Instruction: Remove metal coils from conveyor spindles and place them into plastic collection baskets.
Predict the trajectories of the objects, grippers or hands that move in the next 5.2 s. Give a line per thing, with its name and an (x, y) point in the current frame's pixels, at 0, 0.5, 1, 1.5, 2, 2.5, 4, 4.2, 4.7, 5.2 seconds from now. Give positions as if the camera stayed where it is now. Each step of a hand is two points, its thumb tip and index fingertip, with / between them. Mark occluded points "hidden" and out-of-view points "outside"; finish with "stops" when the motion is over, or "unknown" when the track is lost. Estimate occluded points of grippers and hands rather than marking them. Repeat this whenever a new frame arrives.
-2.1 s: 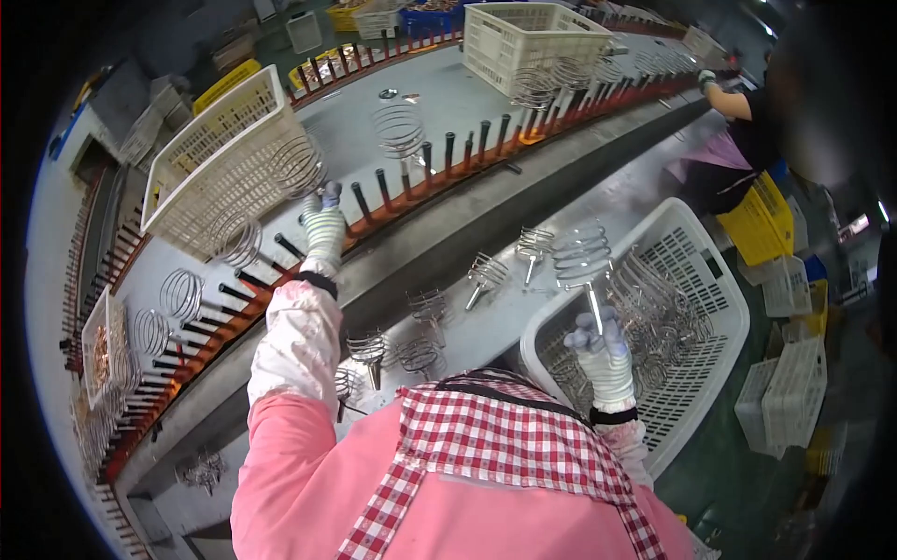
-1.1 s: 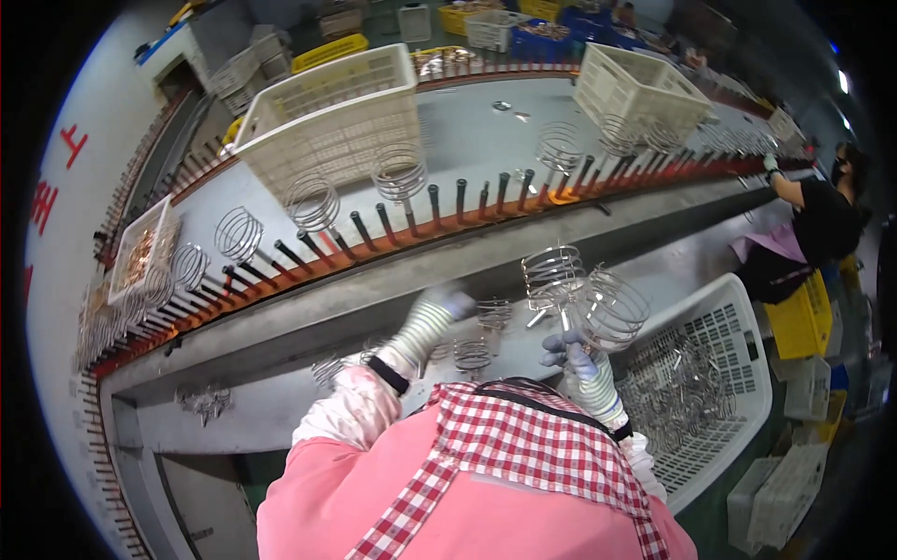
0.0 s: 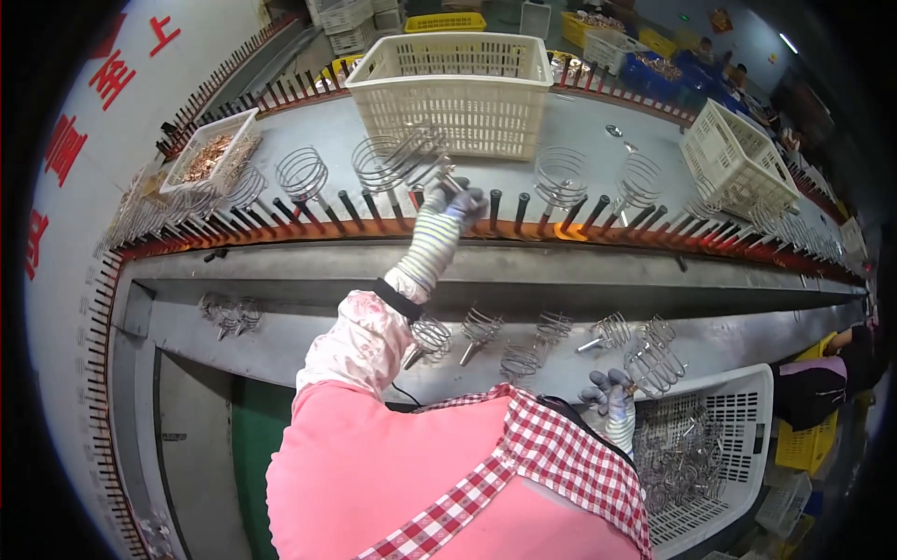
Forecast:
wire coil with stem: (419, 154) (428, 156) (457, 156) (476, 179) (476, 179) (476, 179) hidden hidden hidden hidden
wire coil with stem: (655, 364) (647, 431) (616, 444) (606, 494) (565, 396) (550, 372) (407, 265) (439, 193) (433, 111) (370, 117)
left hand: (465, 192)/(467, 185) (432, 195)/(434, 190) (446, 190)/(435, 186) (279, 207)/(279, 206) (204, 220)/(200, 217) (195, 204)/(196, 201) (378, 311)/(392, 307) (423, 249)/(431, 245) (438, 150)/(439, 151) (379, 157)/(379, 157)
right hand: (618, 387)/(608, 372) (613, 445)/(607, 427) (585, 455)/(583, 438) (565, 494)/(567, 484) (526, 413)/(533, 402) (513, 395)/(516, 387) (373, 322)/(393, 294) (405, 337)/(425, 316) (460, 384)/(477, 368) (443, 360)/(454, 345)

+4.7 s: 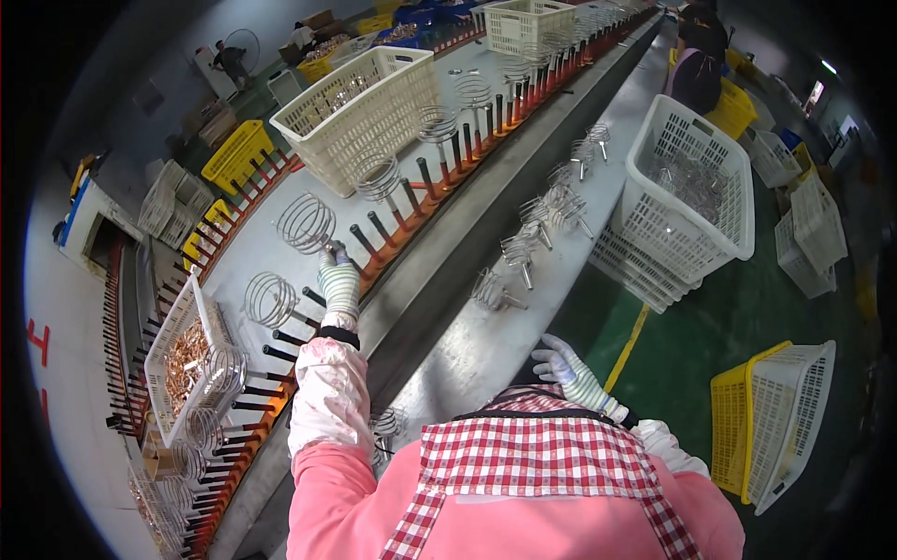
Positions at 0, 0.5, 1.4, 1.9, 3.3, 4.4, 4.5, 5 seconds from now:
wire coil with stem: (306, 224) (265, 278) (222, 376) (225, 405) hidden hidden hidden hidden
left hand: (340, 247)/(339, 248) (304, 299)/(303, 301) (257, 373)/(261, 369) (258, 404)/(254, 404) (266, 421)/(250, 414) (379, 390)/(357, 379) (376, 386)/(355, 378) (373, 380)/(352, 380)
right hand: (555, 353)/(543, 339) (526, 357)/(512, 346) (549, 361)/(534, 357) (546, 360)/(531, 356) (542, 364)/(530, 357) (527, 365)/(517, 356) stops

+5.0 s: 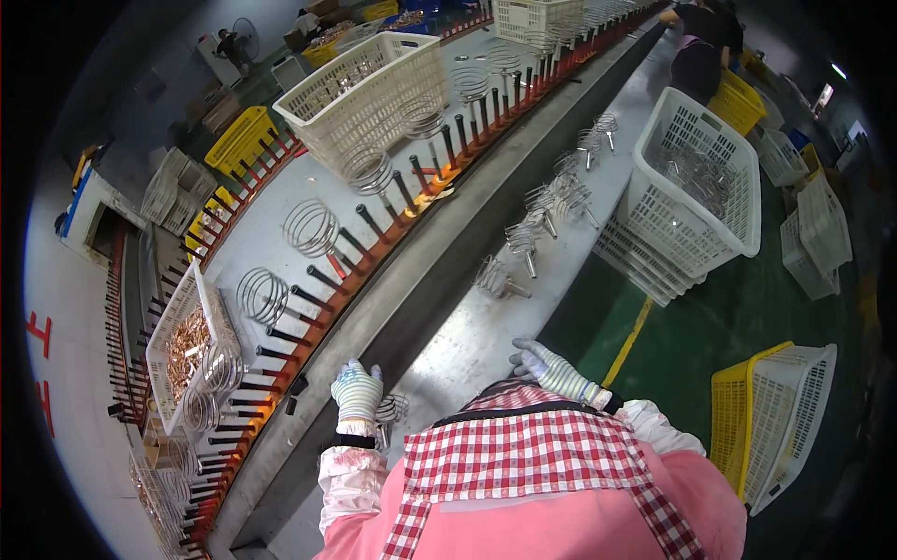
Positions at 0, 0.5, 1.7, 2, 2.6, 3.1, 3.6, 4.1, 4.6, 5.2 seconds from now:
wire coil with stem: hidden hidden hidden hidden (622, 240) (637, 196) (560, 209) (579, 231) (592, 227) (543, 138)
wire coil with stem: hidden hidden hidden hidden hidden hidden hidden hidden (618, 243) (601, 125)
left hand: (375, 367)/(354, 368) (354, 358)/(335, 364) (346, 374)/(341, 375) (355, 374)/(352, 377) (389, 312)/(388, 319) (580, 195)/(572, 180) (560, 216)/(544, 216) (571, 234)/(571, 233) (584, 240)/(582, 237) (577, 141)/(562, 157)
right hand: (523, 355)/(514, 343) (540, 362)/(533, 351) (613, 280)/(611, 273) (664, 235)/(658, 232) (617, 262)/(621, 264) (642, 212)/(636, 214) (634, 233)/(628, 237) (609, 323)/(607, 318) (639, 266)/(636, 266) (618, 151)/(610, 148)

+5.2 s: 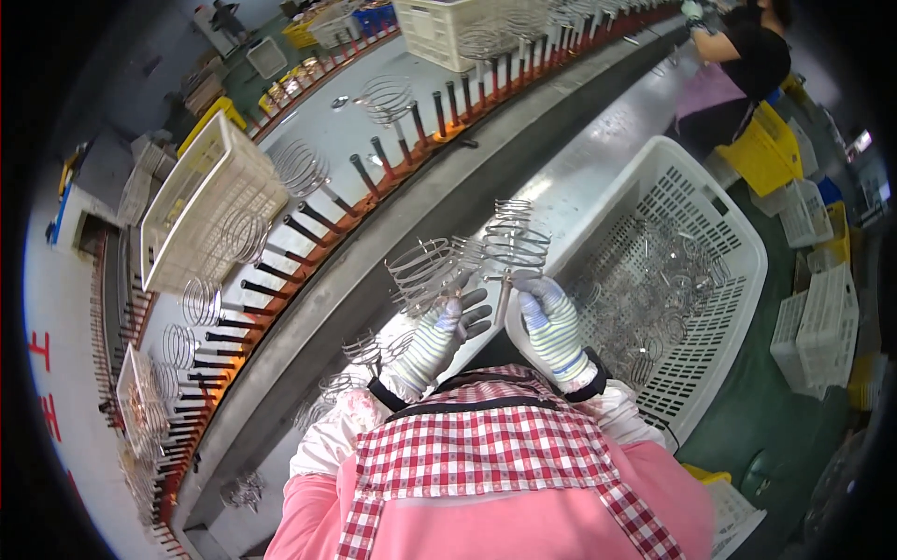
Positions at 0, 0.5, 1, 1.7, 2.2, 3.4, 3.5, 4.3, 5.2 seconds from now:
wire coil with stem: (425, 273) (392, 303) (439, 317) (386, 306) (375, 309) (365, 331) (363, 333) (376, 311) (370, 350)
wire coil with stem: (514, 248) (461, 272) (520, 307) (574, 286) (555, 324) (528, 318) (522, 318) (526, 318) (532, 337)
left hand: (450, 301)/(465, 275) (445, 329)/(451, 304) (476, 353)/(481, 334) (395, 321)/(379, 291) (354, 327)/(347, 316) (349, 339)/(343, 337) (347, 339)/(340, 337) (355, 322)/(346, 316) (356, 357)/(346, 351)
right hand: (524, 295)/(516, 287) (482, 329)/(474, 317) (483, 337)/(470, 331) (540, 293)/(544, 279) (550, 311)/(549, 307) (524, 330)/(530, 317) (522, 326)/(528, 313) (530, 314)/(531, 304) (538, 340)/(538, 334)

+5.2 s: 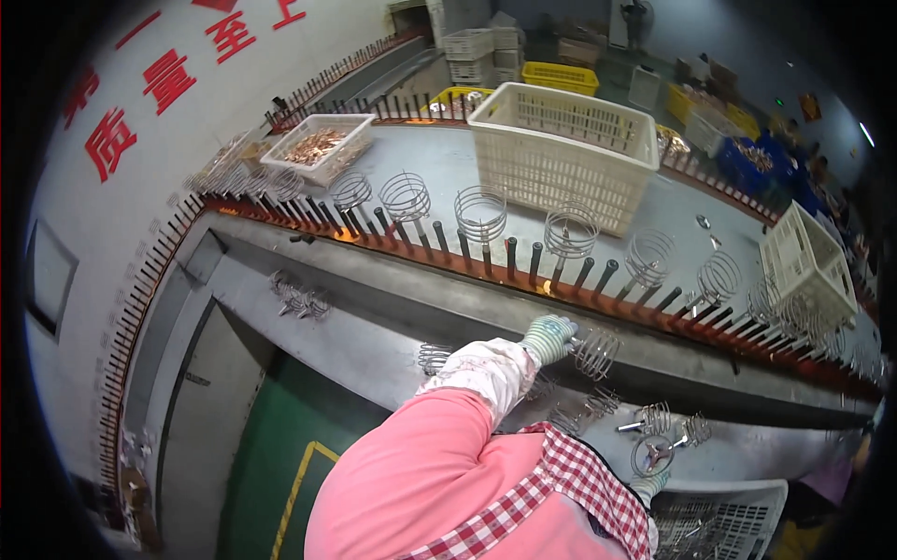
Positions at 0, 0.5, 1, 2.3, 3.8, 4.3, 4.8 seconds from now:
wire coil with stem: (596, 351) (589, 372) (587, 373) (632, 336) (753, 264) (741, 232) (741, 232)
wire coil with stem: (652, 456) (652, 469) (660, 470) (659, 456) (690, 431) (727, 429) (806, 322)
left hand: (584, 344)/(581, 334) (578, 357)/(576, 348) (582, 360)/(579, 349) (589, 336)/(585, 329) (707, 283)/(696, 275) (653, 316)/(655, 307) (646, 338)/(644, 319)
right hand: (653, 463)/(655, 459) (655, 432)/(657, 428) (656, 437)/(659, 432) (656, 452)/(658, 450) (683, 436)/(691, 433) (708, 417)/(716, 410) (784, 311)/(786, 301)

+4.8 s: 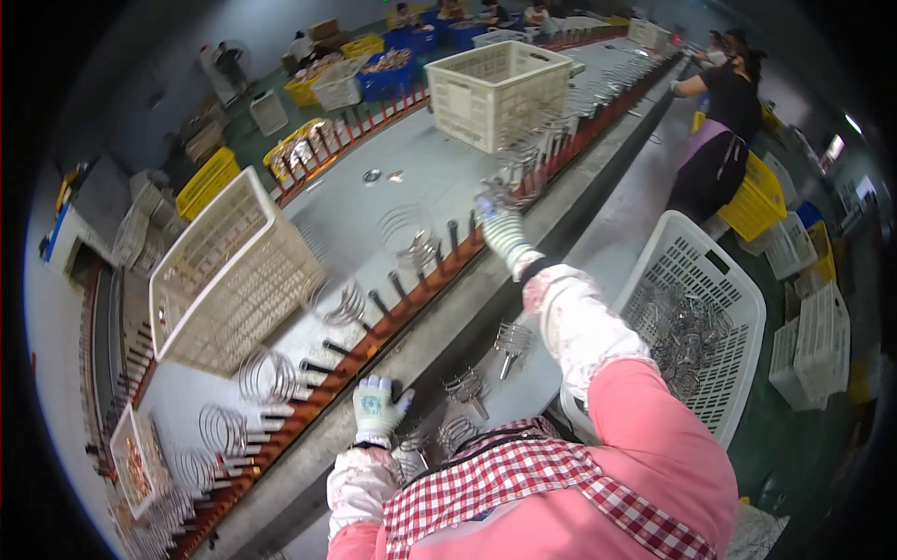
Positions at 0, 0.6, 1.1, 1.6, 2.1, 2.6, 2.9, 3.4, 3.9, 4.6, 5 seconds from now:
wire coil with stem: (507, 182) (404, 211) (366, 268) (366, 268) hidden hidden hidden hidden hidden hidden hidden
wire coil with stem: hidden hidden hidden hidden hidden hidden (608, 390) (592, 416) (571, 379) (406, 429) (361, 435)
wire coil with stem: hidden hidden hidden hidden hidden hidden hidden hidden (602, 349) (400, 392) (386, 389)
left hand: (408, 395)/(388, 390) (411, 387)/(391, 383) (409, 393)/(390, 388) (355, 405)/(339, 406) (343, 422)/(318, 415) (335, 430)/(310, 422) (337, 429)/(311, 420) (340, 429)/(315, 422) (365, 422)/(346, 414) (417, 439)/(409, 416) (398, 447)/(391, 432)
right hand: (477, 202)/(471, 189) (412, 248)/(409, 240) (451, 318)/(448, 299) (667, 363)/(667, 358) (613, 428)/(615, 424) (596, 428)/(600, 433) (594, 436)/(596, 435) (596, 430)/(593, 422) (597, 392)/(597, 383) (412, 450)/(407, 436) (377, 442)/(370, 422)

